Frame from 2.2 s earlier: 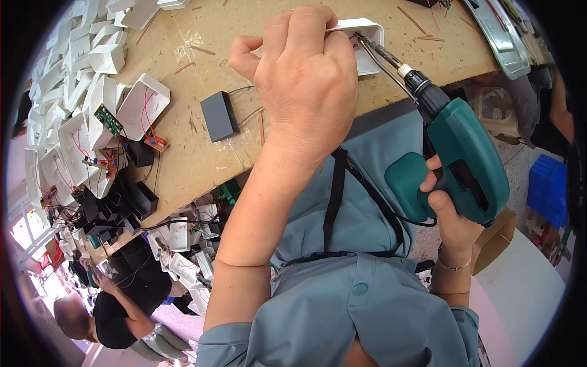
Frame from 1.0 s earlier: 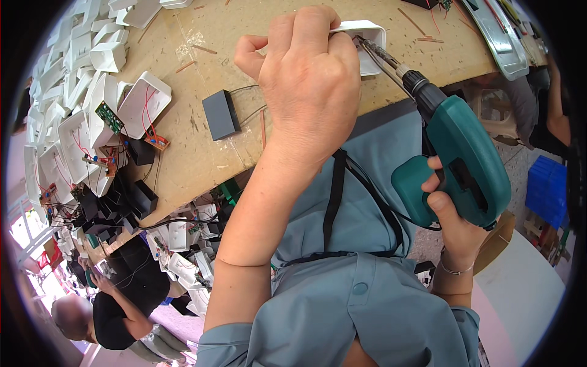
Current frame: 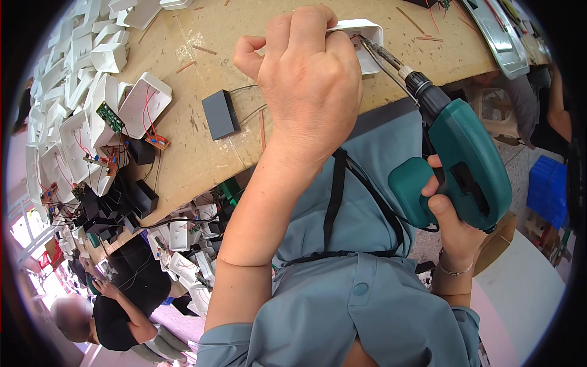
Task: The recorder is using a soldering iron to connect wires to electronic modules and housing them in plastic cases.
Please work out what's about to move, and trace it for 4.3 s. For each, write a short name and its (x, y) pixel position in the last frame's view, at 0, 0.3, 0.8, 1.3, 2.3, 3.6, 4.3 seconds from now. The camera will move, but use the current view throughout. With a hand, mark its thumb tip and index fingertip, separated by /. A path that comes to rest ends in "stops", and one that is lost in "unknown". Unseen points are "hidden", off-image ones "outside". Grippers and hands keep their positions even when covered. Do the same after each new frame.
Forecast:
green soldering gun: (467, 160) (464, 155) (464, 156) (467, 171) (491, 182) (488, 151) (490, 143)
white plastic case: (356, 47) (356, 47) (355, 47) (354, 45) (351, 35) (89, 93) (86, 112)
black box module with wired board: (220, 115) (220, 115) (220, 115) (220, 115) (220, 115) (148, 160) hidden
left hand: (355, 25)/(354, 30) (354, 27)/(353, 31) (350, 23)/(351, 30) (352, 27)/(349, 30) (339, 35)/(334, 30) (101, 103)/(69, 122) (126, 5)/(131, 3)
right hand: (428, 199)/(451, 147) (426, 195)/(446, 146) (428, 194)/(447, 147) (429, 210)/(448, 158) (467, 217)/(476, 157) (472, 178)/(478, 128) (477, 169)/(477, 122)

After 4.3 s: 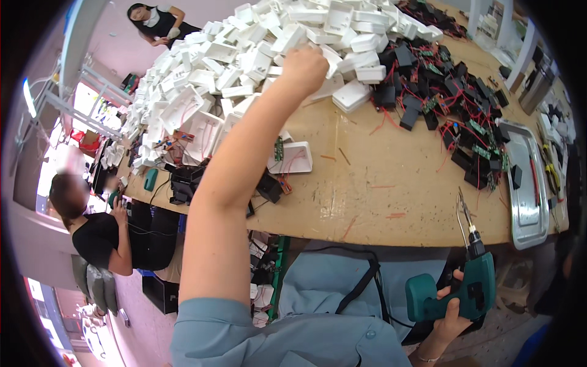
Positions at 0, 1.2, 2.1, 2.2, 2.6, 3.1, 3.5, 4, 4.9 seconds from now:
green soldering gun: (473, 285) (478, 309) (483, 299) (483, 297) (483, 297) (478, 289) (478, 288) (479, 289) (482, 289)
white plastic case: (323, 61) (427, 194) stops
black box module with wired board: hidden hidden hidden hidden hidden hidden (355, 142) (344, 175) (344, 175)
black box module with wired board: hidden hidden (405, 110) (398, 128) (391, 100) (333, 158) (373, 144) (378, 98) (391, 119)
left hand: (316, 71)/(319, 71) (434, 166)/(442, 154) (404, 29)/(401, 29) (431, 71)/(425, 65) (354, 37)/(351, 33) (341, 97)/(345, 95) (343, 39)/(353, 44) (351, 21)/(357, 26) (352, 30)/(365, 37)
right hand: (456, 298)/(473, 272) (460, 318)/(477, 293) (467, 306)/(485, 283) (466, 306)/(483, 283) (465, 307)/(484, 281) (459, 303)/(480, 272) stops

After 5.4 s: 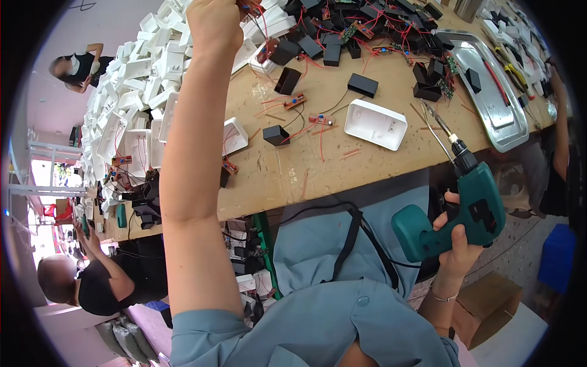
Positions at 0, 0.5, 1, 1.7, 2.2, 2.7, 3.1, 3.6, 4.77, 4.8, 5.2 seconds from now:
green soldering gun: (477, 206) (477, 210) (479, 212) (479, 208) (481, 208) (481, 211) (482, 210) (478, 208) (471, 191) (469, 187) (467, 175)
black box module with wired board: (275, 135) (275, 135) (275, 135) (275, 135) (275, 135) (275, 135) (275, 135) (275, 135) hidden hidden (293, 125)
black box module with wired board: (288, 81) (291, 56) (322, 78) (317, 80) (323, 85) (308, 93) stops
black box module with wired board: (284, 51) hidden hidden (278, 13) (284, 43) (273, 65) (295, 140) (269, 161) hidden hidden hidden
left hand: outside outside (274, 7)/(270, 6) (260, 1)/(274, 9) (277, 32)/(279, 45) (272, 49)/(281, 60) (297, 118)/(309, 123) (283, 165)/(272, 150) (287, 147)/(286, 141) (284, 143)/(283, 137) (273, 112)/(282, 113)
right hand: (461, 225)/(470, 188) (461, 230)/(472, 193) (463, 231)/(475, 194) (463, 228)/(473, 191) (465, 227)/(476, 190) (464, 230)/(476, 192) (465, 229)/(476, 192) (463, 229)/(470, 191) (468, 215)/(459, 174) (467, 211)/(454, 171) (469, 196)/(453, 164)

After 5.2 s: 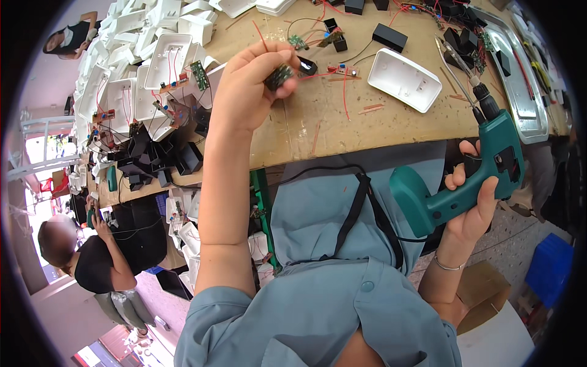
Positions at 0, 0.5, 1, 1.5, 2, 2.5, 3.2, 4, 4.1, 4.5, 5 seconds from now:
green soldering gun: (496, 156) (499, 156) (500, 156) (501, 157) (486, 140) (477, 112) (504, 174) (503, 187) (506, 184) (502, 230) (476, 219)
black box module with wired board: hidden (274, 93) (269, 89) (268, 66) (287, 83) (307, 101) (321, 111) (338, 125) (335, 126) hidden hidden
left hand: (282, 50)/(292, 53) (282, 43)/(294, 42) (273, 33)/(296, 23) (294, 12)/(294, 14) (349, 72)/(348, 68) (401, 103)/(396, 97) (434, 152)/(428, 149) (428, 170)/(425, 163) (422, 156)/(421, 148) (417, 88)/(416, 77) (413, 80)/(410, 78)
right hand: (498, 180)/(482, 141) (498, 180)/(482, 139) (499, 182)/(483, 140) (501, 180)/(484, 140) (490, 168)/(464, 124) (487, 127)/(457, 92) (455, 178)/(496, 144) (443, 181)/(472, 151) (446, 178)/(478, 151) (469, 240)/(499, 204) (445, 230)/(463, 201)

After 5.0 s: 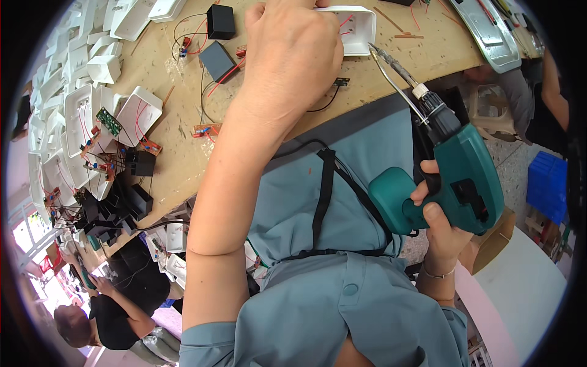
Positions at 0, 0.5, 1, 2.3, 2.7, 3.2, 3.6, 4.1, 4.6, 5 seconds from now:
green soldering gun: (465, 179) (460, 157) (455, 143) (449, 140) (450, 143) (453, 144) (480, 178) (485, 175) (485, 178) (472, 175)
left hand: (338, 31)/(334, 30) (337, 26)/(330, 29) (337, 25)/(328, 30) (335, 27)/(329, 29) (334, 27)/(328, 29) (336, 29)/(329, 29) (348, 22)/(345, 15) (344, 50)/(347, 40) (335, 35)/(339, 32) (341, 30)/(337, 28)
right hand: (429, 201)/(443, 158) (426, 183)/(440, 141) (418, 171)/(432, 137) (412, 177)/(432, 135) (411, 178)/(432, 135) (415, 180)/(436, 136) (437, 205)/(455, 154) (446, 201)/(463, 153) (449, 201)/(466, 154) (434, 200)/(448, 156)

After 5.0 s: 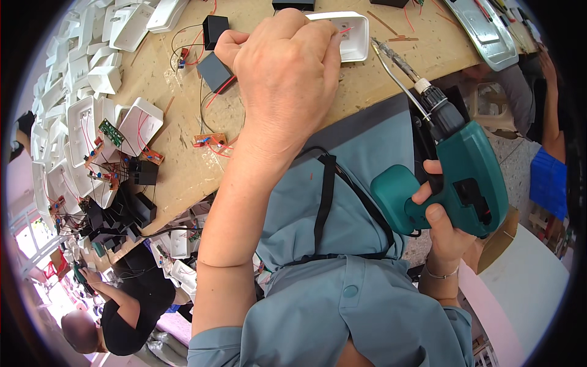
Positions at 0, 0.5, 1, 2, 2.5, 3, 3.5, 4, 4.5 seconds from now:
green soldering gun: (470, 177) (459, 162) (454, 155) (448, 140) (447, 138) (450, 143) (445, 139) (446, 141) (448, 145)
left hand: (333, 38)/(329, 36) (335, 30)/(337, 29) (341, 17)/(338, 23) (336, 13)/(335, 24) (333, 12)/(336, 21) (336, 12)/(339, 22) (329, 20)/(328, 31) (336, 16)/(335, 26) (336, 16)/(334, 26)
right hand: (431, 203)/(444, 158) (422, 190)/(436, 146) (416, 184)/(429, 142) (409, 171)/(423, 144) (407, 173)/(425, 134) (408, 177)/(427, 134) (404, 174)/(424, 133) (405, 177)/(426, 133) (406, 179)/(427, 135)

